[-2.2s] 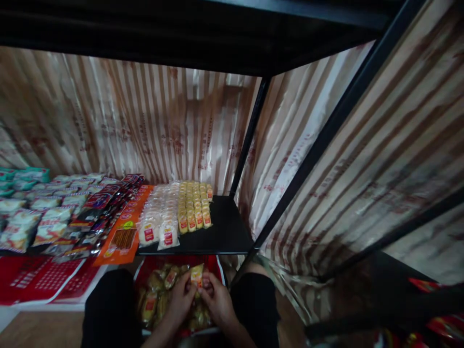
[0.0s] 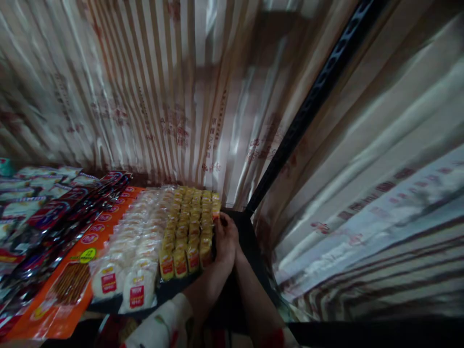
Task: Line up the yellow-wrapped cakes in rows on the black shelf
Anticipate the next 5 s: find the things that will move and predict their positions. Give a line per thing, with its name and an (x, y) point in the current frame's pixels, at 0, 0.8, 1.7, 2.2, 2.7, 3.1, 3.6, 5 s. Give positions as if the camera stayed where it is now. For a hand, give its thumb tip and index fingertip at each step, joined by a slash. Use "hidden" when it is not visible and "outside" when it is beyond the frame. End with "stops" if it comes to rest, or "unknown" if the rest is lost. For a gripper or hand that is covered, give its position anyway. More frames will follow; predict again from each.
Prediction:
yellow-wrapped cake: hidden hidden hidden hidden hidden outside outside (217, 221)

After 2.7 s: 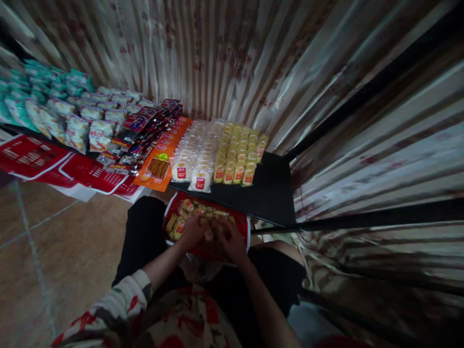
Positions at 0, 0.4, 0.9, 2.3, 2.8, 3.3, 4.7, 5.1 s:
yellow-wrapped cake: hidden (212, 221) (242, 222) (265, 155) stops
left hand: (203, 225)/(205, 218) (209, 216)/(209, 209) (228, 213)/(233, 217) (285, 164)/(283, 156) (284, 161)/(281, 157) (266, 183)/(264, 177) (212, 227)/(215, 230) (236, 232)/(237, 223)
right hand: (221, 234)/(218, 221) (222, 237)/(219, 228) (239, 225)/(237, 217) (263, 164)/(262, 156) (259, 164)/(259, 157) (263, 179)/(263, 171) (225, 232)/(222, 235) (240, 225)/(236, 227)

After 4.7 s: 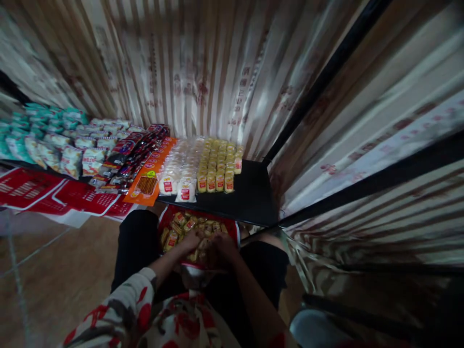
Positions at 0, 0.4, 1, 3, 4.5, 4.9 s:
yellow-wrapped cake: hidden (216, 229) (241, 201) (238, 167) stops
yellow-wrapped cake: hidden hidden hidden hidden (221, 236) (223, 225)
left hand: (202, 235)/(205, 238) (217, 233)/(220, 226) (241, 194)/(240, 195) (249, 195)/(248, 186) unknown
right hand: (214, 238)/(211, 242) (224, 227)/(221, 231) (241, 205)/(241, 198) (246, 186)/(244, 182) (223, 241)/(222, 227) (225, 232)/(226, 218)

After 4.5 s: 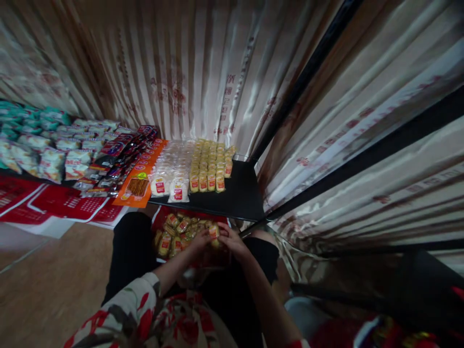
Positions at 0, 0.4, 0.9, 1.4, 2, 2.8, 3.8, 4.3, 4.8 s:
yellow-wrapped cake: (214, 233) (216, 223) (230, 204) (235, 178) (229, 174) stops
right hand: (216, 237)/(215, 224) (218, 228)/(218, 215) (232, 205)/(233, 199) (237, 180)/(238, 176) (231, 175)/(231, 171) (236, 181)/(236, 179) (193, 240)/(189, 239) unknown

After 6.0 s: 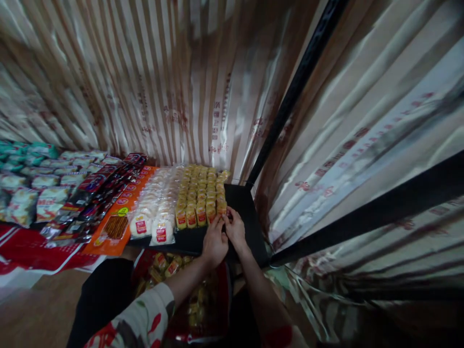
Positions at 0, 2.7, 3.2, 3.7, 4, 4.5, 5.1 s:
right hand: (225, 215)/(225, 208) (226, 174)/(226, 176) (224, 174)/(224, 176) (224, 173)/(222, 177) (223, 173)/(221, 180) (222, 170)/(221, 179) (227, 182)/(225, 182)

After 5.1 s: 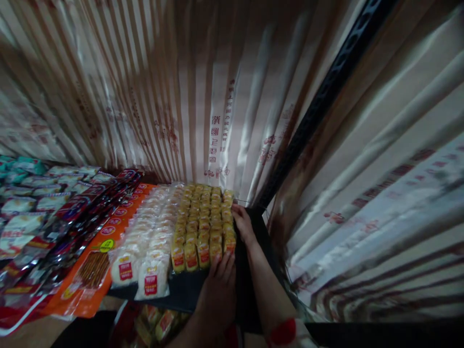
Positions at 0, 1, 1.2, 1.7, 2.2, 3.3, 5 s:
left hand: (240, 289)/(236, 266) (238, 291)/(236, 268) (239, 291)/(235, 268) (239, 292)/(235, 268) (239, 292)/(235, 269) (236, 291)/(233, 268) (153, 337)/(161, 313)
right hand: (233, 208)/(230, 205) (229, 203)/(226, 203) (229, 203)/(226, 202) (230, 203)/(229, 205) (232, 203)/(230, 194) (231, 211)/(225, 207) outside/(160, 343)

